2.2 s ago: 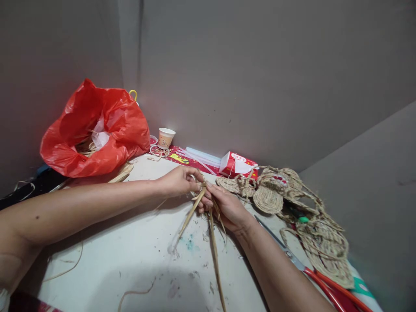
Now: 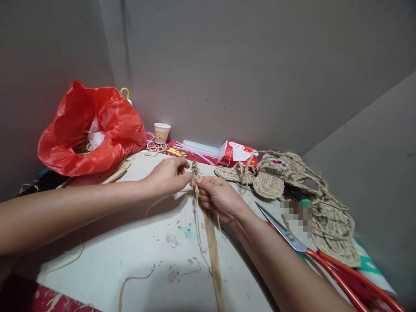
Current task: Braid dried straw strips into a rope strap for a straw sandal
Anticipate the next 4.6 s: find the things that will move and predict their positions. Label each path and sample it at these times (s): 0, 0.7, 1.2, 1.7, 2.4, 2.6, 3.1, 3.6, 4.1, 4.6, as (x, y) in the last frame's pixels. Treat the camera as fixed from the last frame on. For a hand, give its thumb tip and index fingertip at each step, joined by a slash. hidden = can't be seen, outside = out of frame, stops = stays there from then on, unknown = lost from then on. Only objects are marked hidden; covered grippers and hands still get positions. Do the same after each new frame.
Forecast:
left hand: (192, 180)/(193, 179) (196, 190)/(195, 198) (198, 193)/(191, 194) (199, 191)/(194, 196) (197, 191)/(192, 193) (197, 191)/(187, 190) (199, 187)/(194, 191) (202, 187)/(195, 191) (193, 187)/(195, 195) (193, 206)/(193, 207)
right hand: (193, 179)/(201, 189) (195, 194)/(197, 203) (199, 193)/(201, 203) (200, 194)/(199, 202) (197, 193)/(197, 204) (198, 196)/(196, 203) (176, 225)/(188, 239) (192, 180)/(200, 196) (194, 184)/(207, 195) (188, 185)/(200, 198)

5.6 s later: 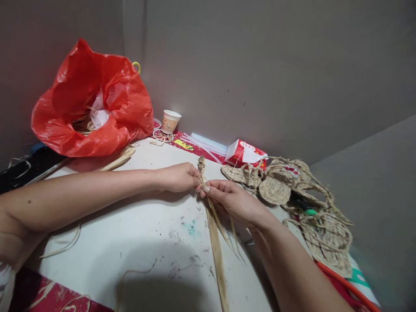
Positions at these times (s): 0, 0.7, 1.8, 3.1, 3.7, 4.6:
left hand: (201, 185)/(202, 194) (203, 185)/(200, 193) (212, 183)/(205, 191) (197, 211)/(196, 213) (203, 184)/(206, 193) (202, 188)/(197, 194)
right hand: (200, 187)/(204, 197) (206, 188)/(210, 202) (203, 177)/(208, 197) (198, 180)/(204, 194) (202, 180)/(208, 193) (206, 191)/(213, 203)

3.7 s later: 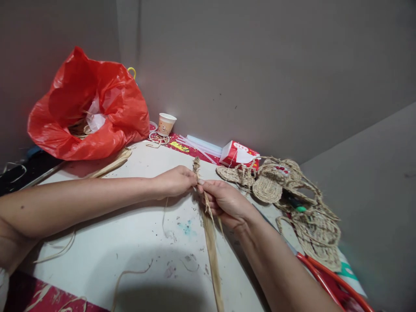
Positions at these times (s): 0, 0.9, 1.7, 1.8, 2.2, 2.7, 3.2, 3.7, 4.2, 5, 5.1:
left hand: (198, 184)/(201, 193) (197, 188)/(192, 195) (202, 186)/(196, 192) (204, 186)/(195, 191) (210, 189)/(199, 195) (202, 185)/(200, 191) (193, 196)/(191, 198) (196, 178)/(197, 182) (196, 184)/(193, 194) (199, 185)/(194, 189) (199, 185)/(194, 189)
right hand: (197, 181)/(202, 193) (201, 191)/(207, 202) (173, 251)/(186, 266) (203, 191)/(217, 219) (194, 179)/(204, 199) (202, 179)/(215, 194) (191, 180)/(205, 199) (196, 181)/(202, 194) (196, 189)/(200, 198) (206, 190)/(206, 202) (211, 183)/(210, 192)

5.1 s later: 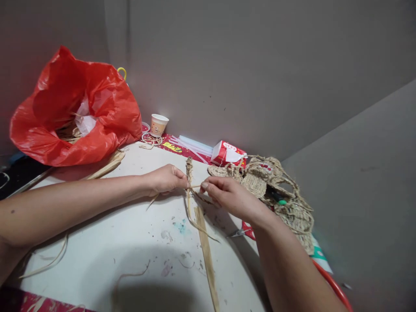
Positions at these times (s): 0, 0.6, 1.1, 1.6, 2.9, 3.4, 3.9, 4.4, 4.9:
braided straw rope with loose ends: (189, 183) (184, 182) (186, 178) (188, 175) (194, 177) (191, 177) (193, 178) stops
wide flat dried straw strip: (207, 257) (201, 265) (191, 236) (177, 223) (212, 232) (205, 232) (222, 236) (213, 233) (222, 231)
left hand: (192, 186)/(188, 190) (188, 184)/(182, 182) (190, 181)/(182, 179) (194, 182)/(186, 183) (195, 181)/(187, 183) (192, 179)/(183, 181) (194, 180)/(185, 183) (193, 180)/(184, 182) (192, 178)/(183, 179)
right hand: (204, 183)/(203, 192) (196, 218)/(205, 224) (206, 200)/(211, 207) (189, 192)/(195, 197) (196, 189)/(200, 194) (199, 185)/(200, 191) (197, 192)/(202, 193) (193, 192)/(199, 193) (199, 189)/(203, 190)

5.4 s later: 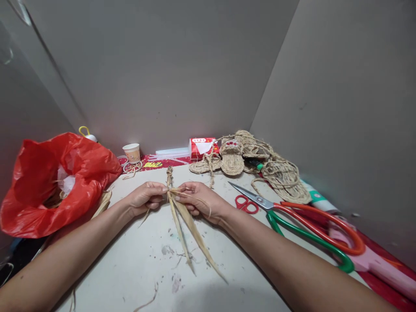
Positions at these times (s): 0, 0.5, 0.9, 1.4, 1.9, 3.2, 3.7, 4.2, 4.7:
wide flat dried straw strip: (193, 229) (189, 233) (182, 234) (183, 221) (181, 233) (237, 155) (238, 181) (194, 229) (189, 228)
right hand: (172, 198)/(180, 195) (172, 198)/(181, 196) (174, 195)/(179, 202) (177, 189)/(181, 191) (174, 196)/(179, 199) (229, 137)/(234, 146) (215, 159)/(221, 160) (173, 193)/(185, 193) (176, 195)/(180, 196)

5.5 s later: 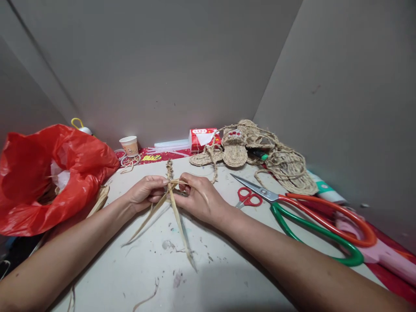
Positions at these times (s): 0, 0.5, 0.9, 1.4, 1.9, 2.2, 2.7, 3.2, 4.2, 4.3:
wide flat dried straw strip: (155, 211) (161, 213) (184, 212) (186, 212) (179, 207) (179, 214) (165, 221) (169, 213) (168, 201) (168, 200)
right hand: (173, 195)/(183, 195) (179, 193)/(175, 197) (179, 184)/(178, 191) (176, 182)/(182, 187) (180, 179)/(186, 181) (178, 183)/(186, 184) (173, 195)/(175, 198) (176, 182)/(186, 187) (180, 183)/(183, 181) (180, 184)/(184, 183)

